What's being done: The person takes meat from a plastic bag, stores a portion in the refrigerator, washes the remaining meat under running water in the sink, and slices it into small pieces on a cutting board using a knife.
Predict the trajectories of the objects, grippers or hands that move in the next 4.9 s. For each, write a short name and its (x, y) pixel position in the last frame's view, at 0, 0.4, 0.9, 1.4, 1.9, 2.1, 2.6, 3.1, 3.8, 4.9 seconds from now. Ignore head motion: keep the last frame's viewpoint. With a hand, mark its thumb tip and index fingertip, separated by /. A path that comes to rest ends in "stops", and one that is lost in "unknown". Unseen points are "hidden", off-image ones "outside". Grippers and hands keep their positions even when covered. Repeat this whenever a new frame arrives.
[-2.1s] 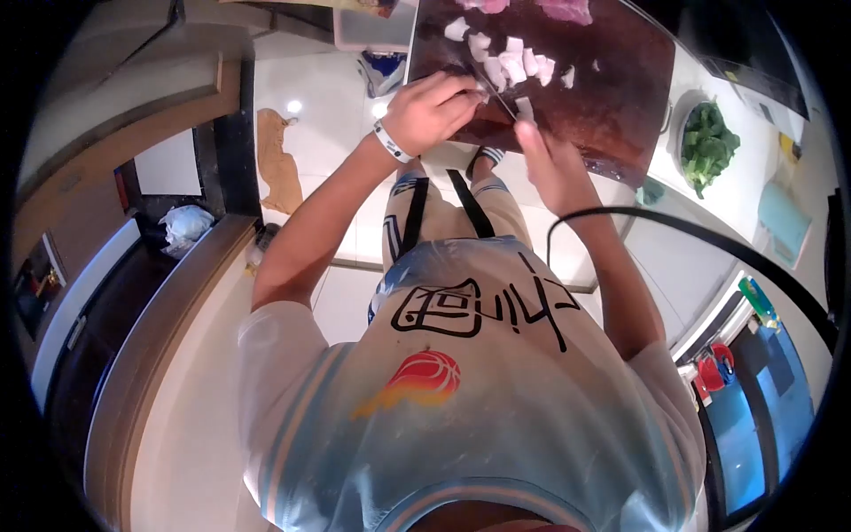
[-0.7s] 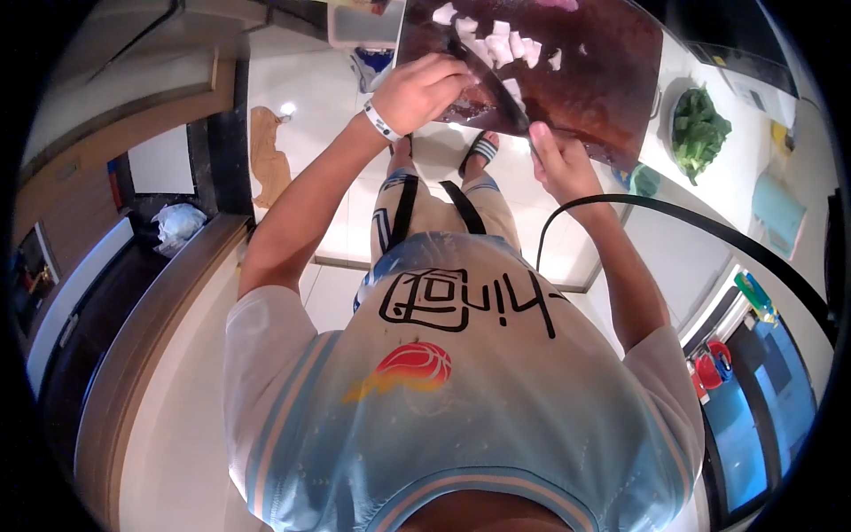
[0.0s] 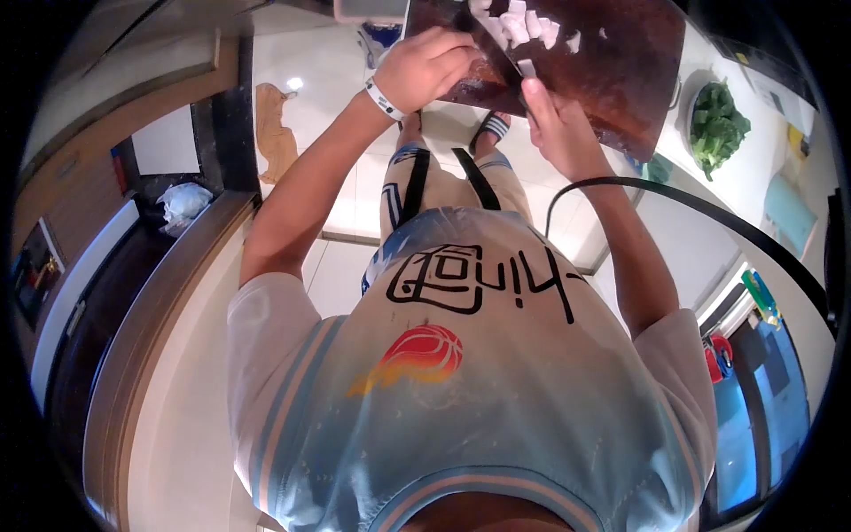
black kitchen cleaver: (500, 57) (499, 61) (493, 50) (527, 84) (660, 98) (667, 119) (592, 70) (596, 72) (688, 93) (659, 72)
pile of pale pork fat pieces: (521, 27) (521, 27) (521, 27) (521, 27) (517, 25) (522, 23) (547, 44) (562, 32) (585, 60) (585, 60)
left hand: (465, 65)/(478, 54) (468, 63)/(475, 53) (476, 62)/(478, 54) (480, 58)/(479, 49) (492, 16)/outside (516, 18)/outside (565, 43)/outside (581, 97)/(586, 53) (526, 48)/(511, 27) outside
right hand: (526, 90)/(523, 124) (524, 92)/(518, 120) (531, 91)/(519, 113) (562, 116)/(543, 128) (689, 141)/(654, 178) (683, 153)/(651, 181) (623, 109)/(584, 140) (613, 115)/(577, 146) (703, 133)/(676, 163) (666, 126)/(620, 150)

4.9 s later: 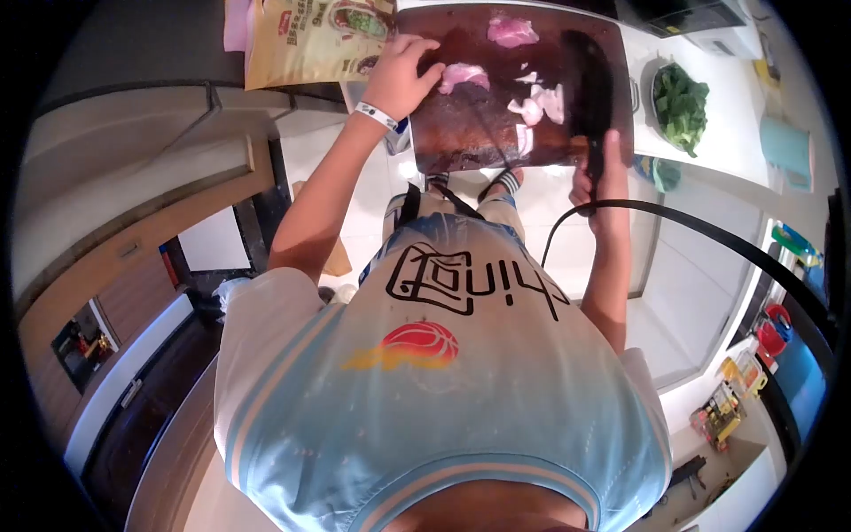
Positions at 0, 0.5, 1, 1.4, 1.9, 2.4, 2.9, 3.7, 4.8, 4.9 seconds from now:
black kitchen cleaver: (590, 90) (503, 85) (479, 107) (458, 78) (492, 85) (470, 94) (469, 101) (462, 95) (459, 70) (458, 74)
small pink pork piece: (464, 77) (455, 86) (461, 84) (459, 77) (457, 82) (453, 87) (452, 81) (450, 91) (453, 82) (451, 83)
left hand: (446, 72)/(438, 47) (450, 98)/(436, 85) (452, 103)/(454, 93) (452, 95)/(457, 87) (450, 99)/(454, 89) (452, 99)/(454, 92) (452, 97)/(451, 91) stops
right hand: (611, 130)/(584, 166) (525, 118)/(520, 158) (502, 128)/(507, 159) (488, 105)/(497, 142) (510, 97)/(512, 137) (493, 119)/(502, 161) (483, 106)/(488, 141) (490, 121)/(497, 165) (469, 87)/(473, 113) (481, 100)/(483, 124)

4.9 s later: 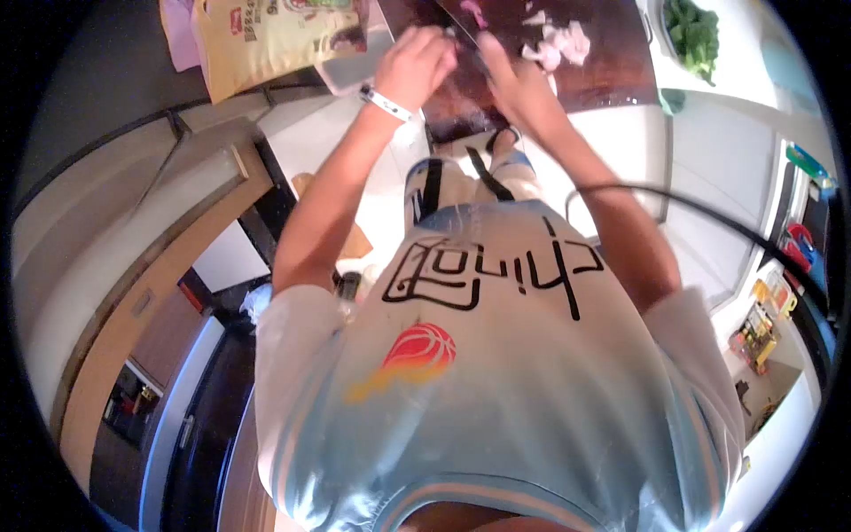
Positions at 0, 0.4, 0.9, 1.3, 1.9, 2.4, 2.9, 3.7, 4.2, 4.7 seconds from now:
black kitchen cleaver: (457, 25) (487, 19) (469, 57) (438, 33) (479, 51) (452, 10) (471, 56) (454, 26) (457, 53) (463, 53)
right hand: (495, 50)/(497, 76) (517, 23)/(516, 80) (504, 78)/(516, 111) (476, 59)/(487, 81) (504, 58)/(501, 100) (491, 21)/(502, 79) (506, 71)/(517, 112) (497, 33)/(509, 88) (490, 69)/(502, 106) (496, 65)/(500, 109)

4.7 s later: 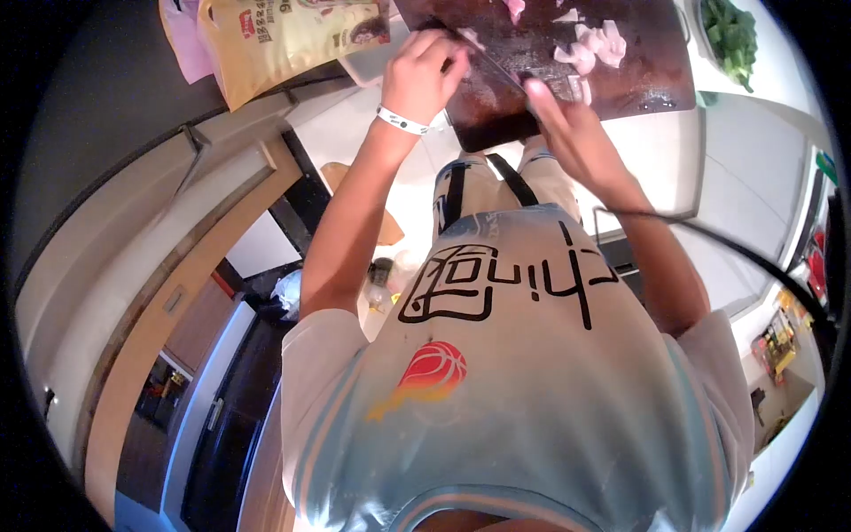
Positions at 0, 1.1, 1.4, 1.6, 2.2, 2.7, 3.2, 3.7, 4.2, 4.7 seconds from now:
black kitchen cleaver: (489, 61) (484, 73) (469, 61) (487, 83) (514, 30) (475, 80) (456, 69) (495, 71) (496, 55) (501, 32)
small pink pork piece: (464, 44) (461, 62) (459, 64) (462, 66) (461, 69) (456, 73) (442, 54) (451, 55) (460, 56) (460, 56)
left hand: (461, 55)/(456, 50) (459, 73)/(456, 65) (456, 65)/(450, 60) (457, 66)/(451, 62) (462, 66)/(454, 58) (451, 76)/(448, 68) (444, 69)/(439, 63) (475, 12)/(478, 13) (477, 12)/outside (350, 25)/(358, 14)
right hand: (525, 78)/(530, 120) (520, 93)/(534, 130) (503, 76)/(518, 113) (515, 92)/(521, 126) (541, 34)/(562, 99) (522, 98)/(539, 133) (504, 90)/(521, 123) (530, 85)/(550, 130) (527, 73)/(546, 112) (552, 52)/(552, 109)

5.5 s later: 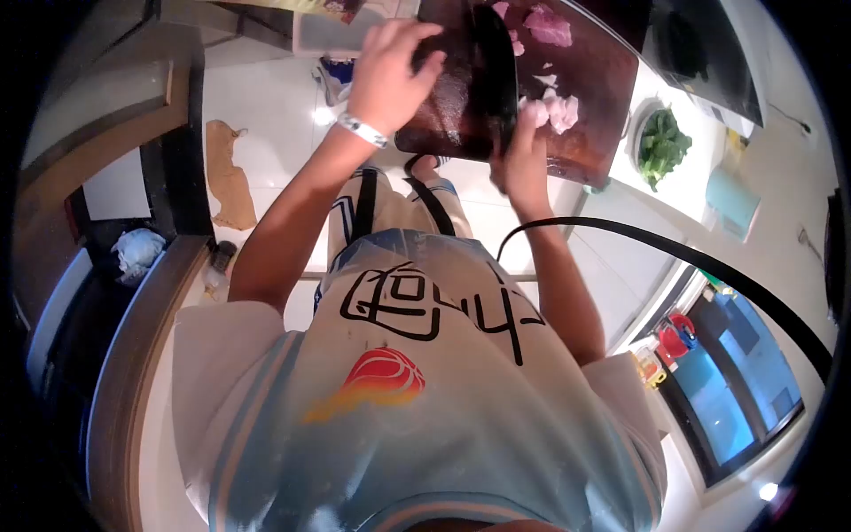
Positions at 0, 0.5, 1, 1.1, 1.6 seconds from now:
black kitchen cleaver: (496, 69) (507, 71) (504, 63) (506, 55) (506, 78)
left hand: (439, 52)/(435, 26) (480, 67)/(480, 49) (477, 53)/(479, 41) (477, 49)/(480, 38) (479, 56)/(481, 49)
right hand: (532, 104)/(501, 123) (541, 108)/(502, 150) (530, 95)/(499, 143) stops

